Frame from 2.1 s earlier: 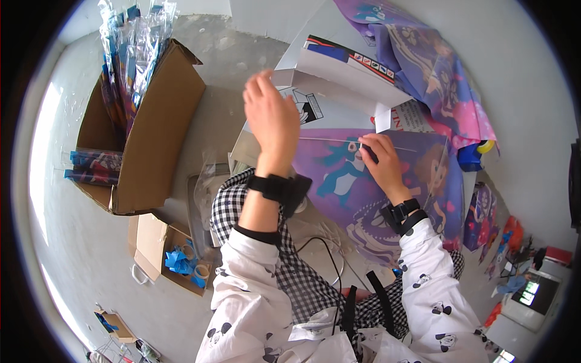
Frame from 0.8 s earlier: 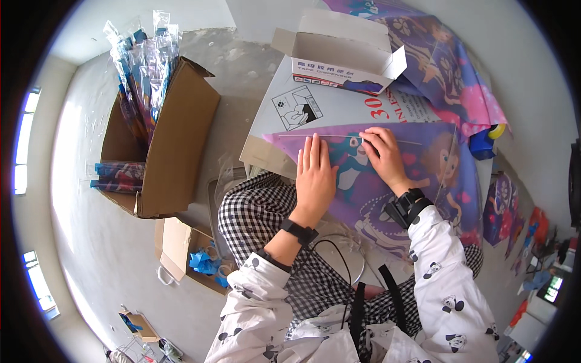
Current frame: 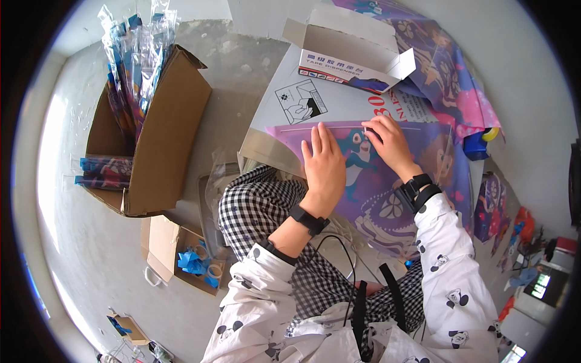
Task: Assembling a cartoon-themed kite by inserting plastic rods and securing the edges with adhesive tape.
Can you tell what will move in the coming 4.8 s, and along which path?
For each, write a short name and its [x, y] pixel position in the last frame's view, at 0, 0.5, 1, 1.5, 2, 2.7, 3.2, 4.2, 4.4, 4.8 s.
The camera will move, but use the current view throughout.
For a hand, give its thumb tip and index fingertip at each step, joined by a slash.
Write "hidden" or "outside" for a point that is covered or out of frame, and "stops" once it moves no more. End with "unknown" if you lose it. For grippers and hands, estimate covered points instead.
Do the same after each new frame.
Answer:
right hand: [367, 132]/[367, 125] [367, 132]/[367, 126] [368, 132]/[368, 126] [365, 133]/[366, 127] [366, 133]/[366, 126] [377, 136]/[376, 125] [382, 137]/[381, 128] stops

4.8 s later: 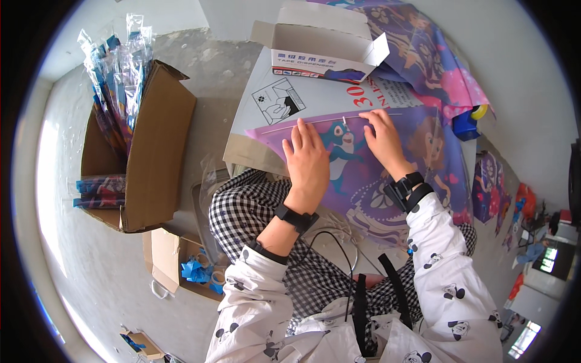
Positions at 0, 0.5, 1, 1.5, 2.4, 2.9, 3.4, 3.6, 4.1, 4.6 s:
long strip of clear tape: hidden hidden hidden [470, 131] [464, 188] [463, 189] [458, 199] [418, 191] [354, 154] [351, 129]
right hand: [368, 126]/[363, 114] [423, 114]/[428, 105] [470, 121]/[465, 123] [479, 126]/[472, 130] [455, 245]/[451, 248] [454, 245]/[451, 248] [468, 243]/[470, 241] [457, 197]/[459, 194] [430, 179]/[430, 173] [434, 133]/[435, 137]

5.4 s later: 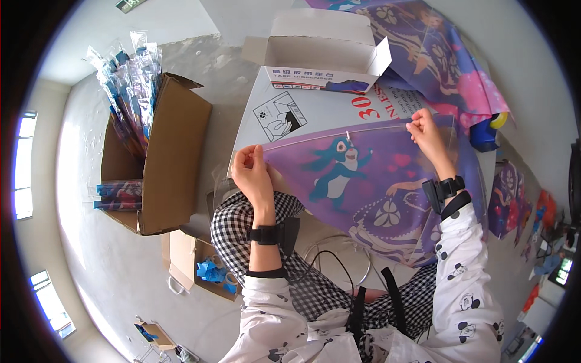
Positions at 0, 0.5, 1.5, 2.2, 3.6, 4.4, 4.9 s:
left hand: [259, 146]/[259, 149] [257, 147]/[255, 152] [256, 151]/[253, 157] [258, 150]/[252, 154] [339, 137]/[339, 134] [347, 160]/[340, 130] [343, 162]/[343, 136]
right hand: [407, 125]/[413, 119] [404, 124]/[413, 119] [400, 123]/[409, 120] [402, 120]/[411, 118] [357, 131]/[358, 129] [344, 161]/[348, 131] [468, 137]/[475, 129]

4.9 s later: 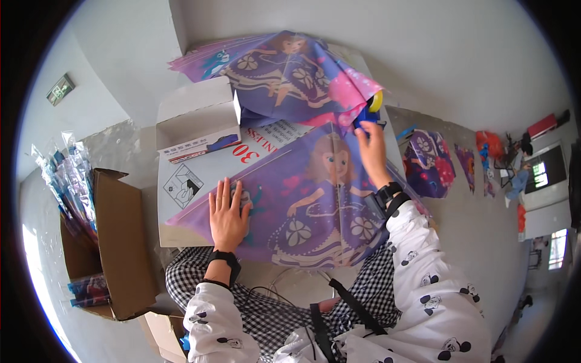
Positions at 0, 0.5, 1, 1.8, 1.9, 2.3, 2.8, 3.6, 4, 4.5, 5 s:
right hand: [355, 132]/[361, 122] [386, 109]/[383, 111] [386, 127]/[384, 128] [346, 142]/[345, 140] [314, 144]/[317, 146] [290, 148]/[298, 146] [290, 150]/[299, 147] [289, 152]/[300, 141] [298, 134]/[302, 136] [304, 134]/[305, 135] [313, 137]/[316, 134]

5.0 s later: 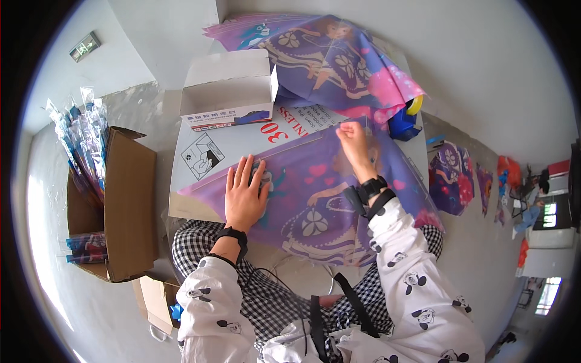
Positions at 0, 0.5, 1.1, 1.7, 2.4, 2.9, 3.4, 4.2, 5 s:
left hand: [264, 185]/[262, 163] [241, 159]/[234, 142] [238, 153]/[236, 145] [236, 161]/[234, 153] [258, 160]/[259, 149] [262, 163]/[271, 147] [268, 162]/[276, 150] [270, 170]/[281, 156] [258, 157]/[268, 144]
right hand: [337, 128]/[341, 126] [417, 120]/[415, 124] [420, 121]/[419, 122] [396, 143]/[394, 143] [283, 153]/[297, 142] [282, 154]/[295, 147] [292, 147]/[290, 151] [427, 132]/[426, 132] [416, 128]/[415, 130]

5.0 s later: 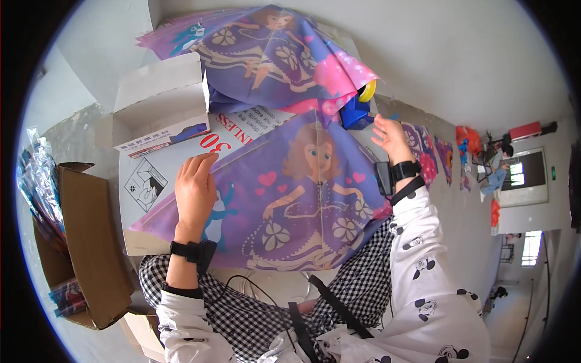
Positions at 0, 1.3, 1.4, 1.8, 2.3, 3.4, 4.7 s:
purple princess kite: [300, 191] [300, 191] [300, 191] [300, 191] [300, 191] [301, 184] [278, 19]
left hand: [206, 173]/[214, 157] [174, 193]/[176, 183] [174, 193]/[178, 182] [179, 194]/[187, 184] [185, 194]/[190, 186] [220, 250]/[214, 248] [145, 28]/[139, 33]
right hand: [374, 115]/[374, 116] [196, 187]/[210, 176] [196, 186]/[210, 177] [194, 186]/[208, 178] [211, 183]/[207, 187] [373, 221]/[367, 219] [350, 58]/[350, 66]

